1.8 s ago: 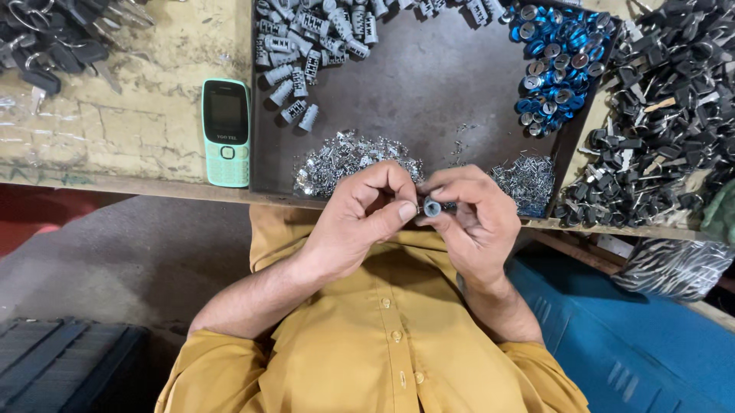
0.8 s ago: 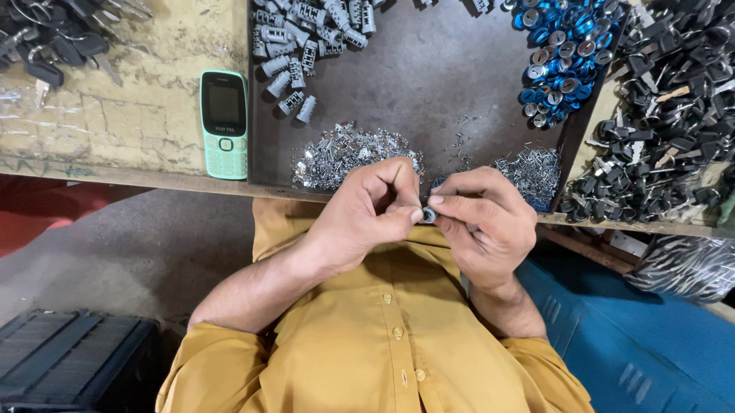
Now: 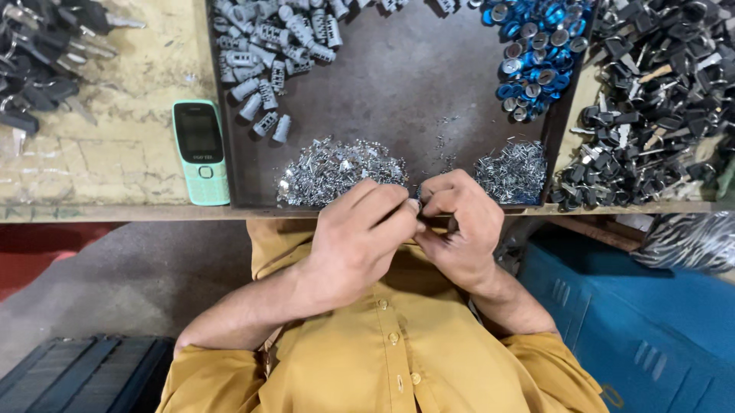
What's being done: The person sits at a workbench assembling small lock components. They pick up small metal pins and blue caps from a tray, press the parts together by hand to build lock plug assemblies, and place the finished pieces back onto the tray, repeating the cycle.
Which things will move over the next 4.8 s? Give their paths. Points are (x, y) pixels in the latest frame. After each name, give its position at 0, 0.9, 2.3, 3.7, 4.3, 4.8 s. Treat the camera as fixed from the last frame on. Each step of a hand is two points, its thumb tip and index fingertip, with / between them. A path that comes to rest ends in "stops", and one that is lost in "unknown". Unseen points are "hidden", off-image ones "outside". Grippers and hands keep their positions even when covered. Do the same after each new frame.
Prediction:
grey cylindrical lock plug: (415, 206) hidden hidden hidden hidden (358, 25)
blue metal lock cap: hidden hidden hidden (406, 186) (399, 205) (376, 26)
black-headed keys on a ring: hidden hidden hidden (442, 199) (414, 211) (396, 42)
left hand: (401, 231)/(412, 212) (414, 221)/(410, 213) (420, 225)/(430, 204) (407, 190)/(411, 172) (397, 207)/(409, 181) (339, 174)/(332, 164)
right hand: (407, 210)/(430, 205) (485, 178)/(477, 171) (410, 227)/(427, 210) (443, 213)/(464, 188) (422, 213)/(426, 192) (416, 81)/(410, 62)

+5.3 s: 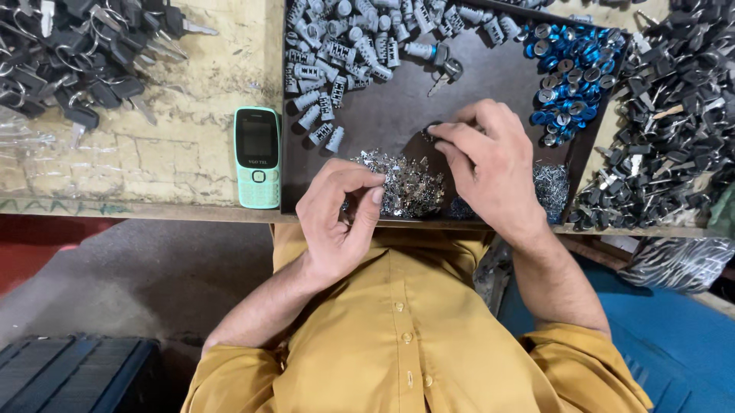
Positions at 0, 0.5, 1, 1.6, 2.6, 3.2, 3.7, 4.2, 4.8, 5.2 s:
tiny metal lock plate: hidden hidden hidden (439, 243) hidden (467, 224) hidden hidden hidden hidden
left hand: (379, 188)/(376, 178) (378, 184)/(373, 176) (386, 195)/(380, 179) (428, 241)/(423, 234) (443, 226)/(438, 222) (460, 224)/(454, 224) (455, 222)/(451, 221) (449, 220)/(445, 220) (450, 218)/(444, 218) (455, 221)/(447, 223)
right hand: (444, 146)/(439, 131) (427, 166)/(426, 158) (430, 135)/(435, 129) (441, 233)/(460, 224) (486, 200)/(489, 198) (473, 225)/(475, 218) (503, 194)/(509, 180) (519, 167)/(522, 166) (509, 165)/(519, 161) (531, 168)/(542, 167)

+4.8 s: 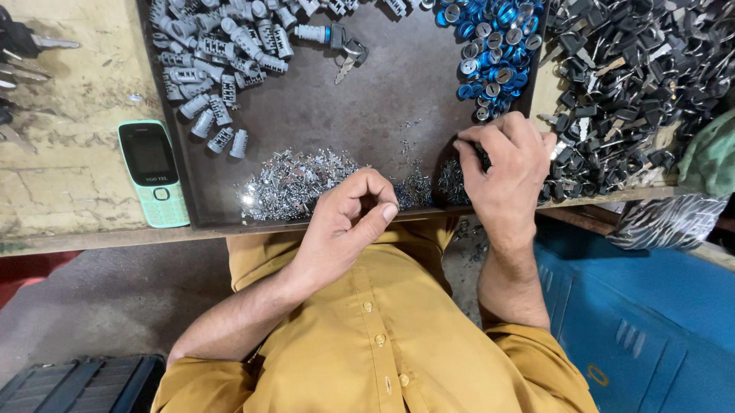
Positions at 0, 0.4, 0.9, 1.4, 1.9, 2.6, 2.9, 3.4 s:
tiny metal lock plate: hidden hidden hidden (399, 205) (396, 207) (380, 203) (361, 205) hidden
left hand: (393, 209)/(387, 210) (398, 213)/(390, 215) (397, 212)/(389, 214) (389, 200)/(390, 207) (389, 206)/(389, 210) (375, 205)/(371, 208) (357, 207)/(351, 212) (340, 197)/(338, 198)
right hand: (459, 144)/(466, 138) (480, 144)/(490, 142) (464, 127)/(469, 123) (400, 202)/(413, 201) (397, 208)/(411, 207) (385, 104)/(393, 79) (295, 68)/(287, 44) (359, 179)/(344, 163)

